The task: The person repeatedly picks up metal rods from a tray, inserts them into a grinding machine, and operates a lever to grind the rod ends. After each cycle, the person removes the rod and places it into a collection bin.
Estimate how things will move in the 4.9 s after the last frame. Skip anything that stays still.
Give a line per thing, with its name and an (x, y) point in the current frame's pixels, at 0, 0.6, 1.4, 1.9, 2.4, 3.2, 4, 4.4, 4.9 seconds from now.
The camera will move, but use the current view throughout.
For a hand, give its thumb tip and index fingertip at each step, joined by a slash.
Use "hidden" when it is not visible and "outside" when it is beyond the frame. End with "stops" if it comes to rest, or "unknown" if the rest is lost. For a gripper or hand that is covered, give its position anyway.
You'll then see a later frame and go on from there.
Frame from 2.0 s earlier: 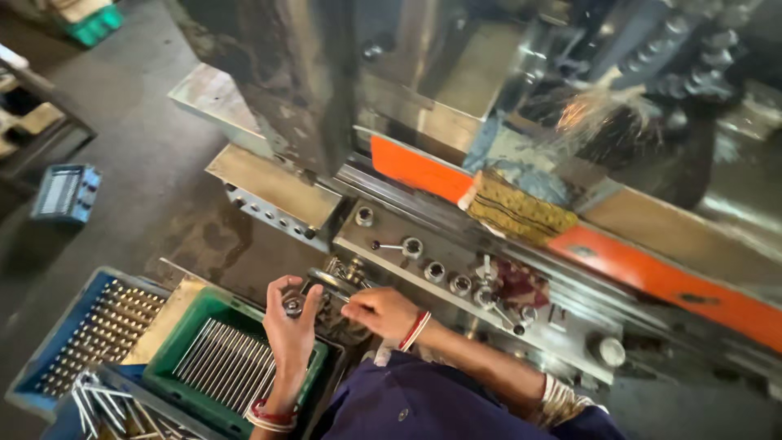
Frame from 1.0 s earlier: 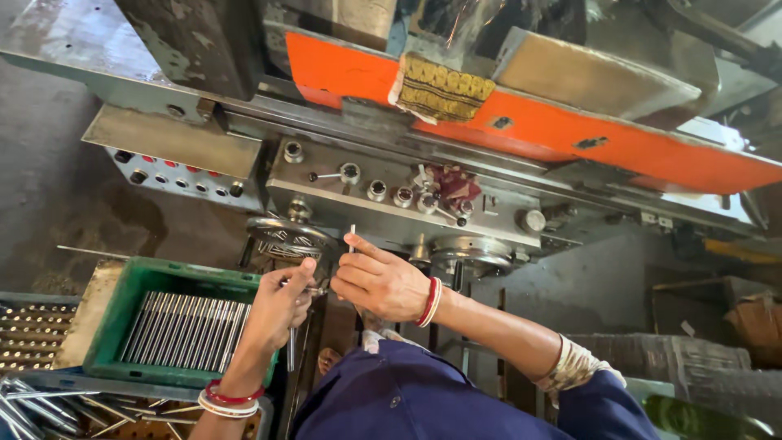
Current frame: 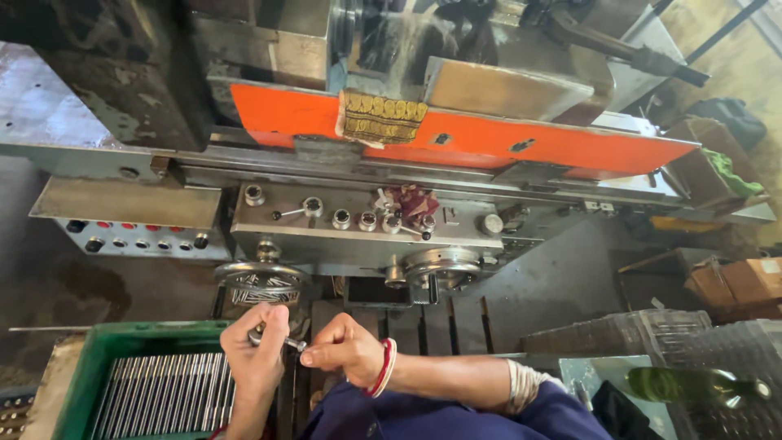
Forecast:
steel rod: (280, 340) (255, 347) (379, 74) (411, 88) (417, 76) (412, 74) (410, 79) (410, 70) (404, 56)
steel rod: hidden hidden hidden (407, 39) (407, 39) (411, 42) (407, 42) (397, 63) (394, 59)
small metal drive clamp: (258, 335) (235, 330) hidden hidden hidden hidden hidden hidden (382, 44)
small metal drive clamp: hidden hidden hidden (377, 37) (377, 37) (377, 37) (377, 37) (380, 67) (367, 58)
long tailstock lever with black grip: (626, 51) (626, 51) (619, 36) (605, 58) (604, 56) (602, 59) (601, 60) (601, 67) (604, 66)
left hand: (282, 307)/(284, 326) (226, 302)/(238, 311) (393, 16)/(396, 16) (409, 35)/(409, 41) (401, 25)/(404, 36) (395, 25)/(405, 32) (386, 25)/(389, 37) (389, 46)/(391, 43) (385, 38)/(383, 40)
right hand: (307, 359)/(344, 367) (393, 300)/(411, 311) (664, 85)/(676, 83) (658, 77)/(665, 109) (657, 83)/(666, 109) (655, 85)/(664, 112) (656, 84)/(669, 112) (664, 89)/(677, 112) (662, 82)/(680, 102)

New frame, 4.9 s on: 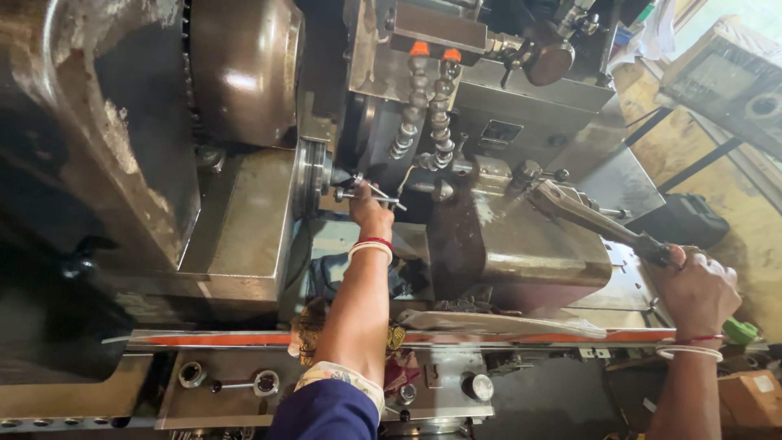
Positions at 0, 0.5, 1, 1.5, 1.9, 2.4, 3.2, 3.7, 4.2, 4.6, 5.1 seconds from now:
steel rod: (370, 198) (373, 192) (374, 193) (401, 241) outside outside outside outside outside outside hidden
small metal drive clamp: (340, 194) (342, 200) (341, 197) (400, 224) (107, 436) outside outside outside outside outside outside
long tailstock lever with black grip: (599, 222) (598, 228) (605, 230) (602, 243) hidden hidden hidden hidden hidden hidden hidden
left hand: (360, 176)/(358, 177) (358, 173)/(357, 169) (361, 172)/(361, 169) (417, 240)/(415, 228) outside outside outside outside outside outside outside
right hand: (664, 247)/(684, 264) (666, 268)/(685, 292) (659, 284)/(691, 264) outside/(339, 417) (217, 416)/(209, 362) outside outside outside outside outside outside

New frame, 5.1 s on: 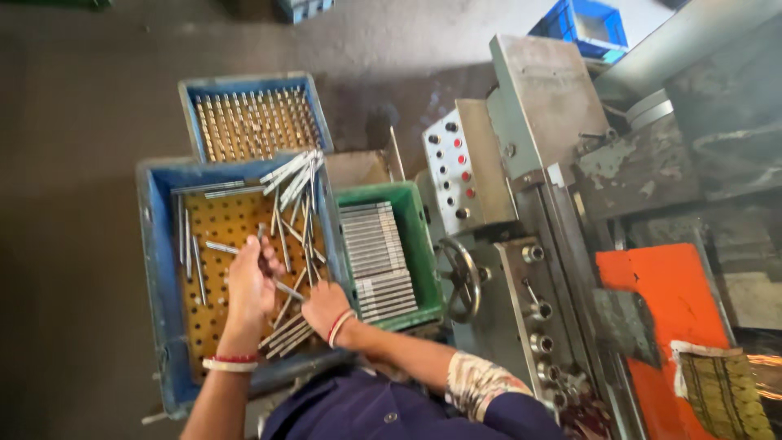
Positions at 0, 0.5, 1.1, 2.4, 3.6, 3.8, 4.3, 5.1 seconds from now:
steel rod: (288, 290) (322, 287) (388, 290) (432, 321) (388, 302) (397, 312) (405, 290) outside
small metal drive clamp: (262, 251) (300, 270) (369, 262) (427, 300) (388, 272) (401, 280) (414, 262) hidden
left hand: (252, 238)/(264, 242) (300, 246)/(313, 257) (374, 240)/(381, 253) (449, 301)/(433, 315) (399, 257)/(396, 266) (408, 266)/(409, 270) (423, 251)/(427, 252) outside
right hand: (311, 309)/(316, 310) (341, 292)/(347, 292) (394, 313)/(404, 314) (433, 349)/(439, 360) outside outside outside outside

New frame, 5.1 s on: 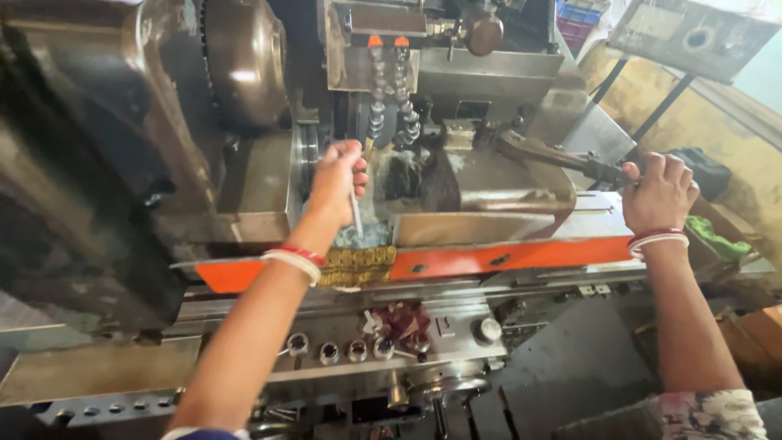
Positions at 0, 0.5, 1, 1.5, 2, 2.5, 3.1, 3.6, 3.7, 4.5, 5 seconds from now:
steel rod: hidden (378, 155) (378, 155) (378, 155) (377, 155) (375, 159) (357, 171) (365, 165) (365, 164) (365, 164) (372, 183)
steel rod: (354, 205) (387, 199) (390, 183) (389, 178) (385, 174) (390, 179) (379, 176) (372, 153) stops
small metal drive clamp: hidden (347, 160) (347, 160) (347, 160) (348, 159) (350, 161) (340, 172) (341, 177) (342, 177) (340, 175) (359, 155)
long tailstock lever with black grip: (565, 159) (558, 160) (559, 159) (559, 157) (557, 157) (553, 158) (559, 153) (555, 152) (553, 152) (554, 149) (498, 147)
left hand: (356, 148)/(356, 148) (371, 153)/(376, 161) (369, 144)/(372, 153) (367, 143)/(375, 151) (356, 142)/(373, 149) (355, 154)/(361, 155) (359, 159)/(363, 160) (349, 154)/(352, 154) (350, 153)/(351, 153) (352, 152)/(351, 153) (380, 169)/(380, 162)
right hand: (630, 175)/(647, 161) (613, 163)/(628, 188) (614, 166)/(631, 193) (614, 166)/(632, 193) (615, 166)/(634, 188) (604, 182)/(630, 201) (619, 162)/(640, 179) (616, 161)/(639, 178) (611, 169)/(638, 190) (606, 188)/(631, 160) (401, 323)/(398, 299)

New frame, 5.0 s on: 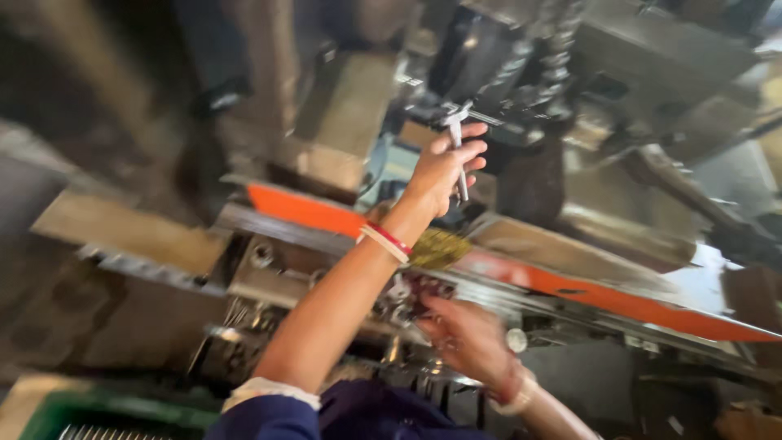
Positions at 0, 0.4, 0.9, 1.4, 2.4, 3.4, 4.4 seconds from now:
steel rod: (459, 159) (148, 297) outside outside outside hidden hidden
small metal drive clamp: (456, 117) (159, 281) outside outside outside outside outside
small ball-tipped control lever: (293, 274) (290, 277) (292, 290) stops
left hand: (474, 145)/(476, 134) (184, 286)/(151, 274) (68, 423)/outside outside outside outside outside
right hand: (434, 330)/(440, 304) (282, 295)/(283, 258) (171, 394)/(186, 401) (132, 436)/outside outside outside outside

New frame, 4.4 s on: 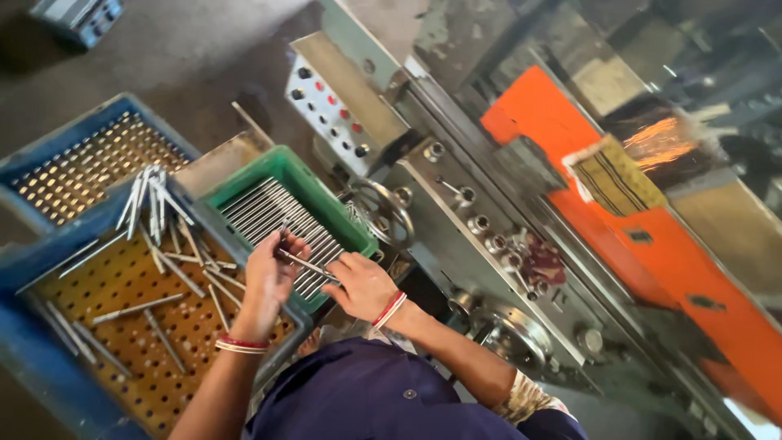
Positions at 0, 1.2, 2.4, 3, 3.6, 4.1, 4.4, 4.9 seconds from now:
steel rod: (308, 265) (349, 265) (390, 246) (328, 237) (345, 213) (640, 133) (638, 170) (662, 165)
small metal drive clamp: (280, 247) (342, 250) (370, 212) (313, 206) (344, 185) hidden hidden hidden
left hand: (275, 228)/(285, 233) (367, 241)/(358, 262) (343, 190)/(371, 199) (304, 191)/(316, 196) (349, 168)/(352, 168) (712, 96)/(714, 102) (692, 128)/(690, 131) (693, 117)/(686, 127)
right hand: (326, 290)/(329, 274) (367, 287)/(389, 290) (382, 284)/(371, 280) (397, 302)/(399, 302) (542, 383)/(542, 387) outside outside outside

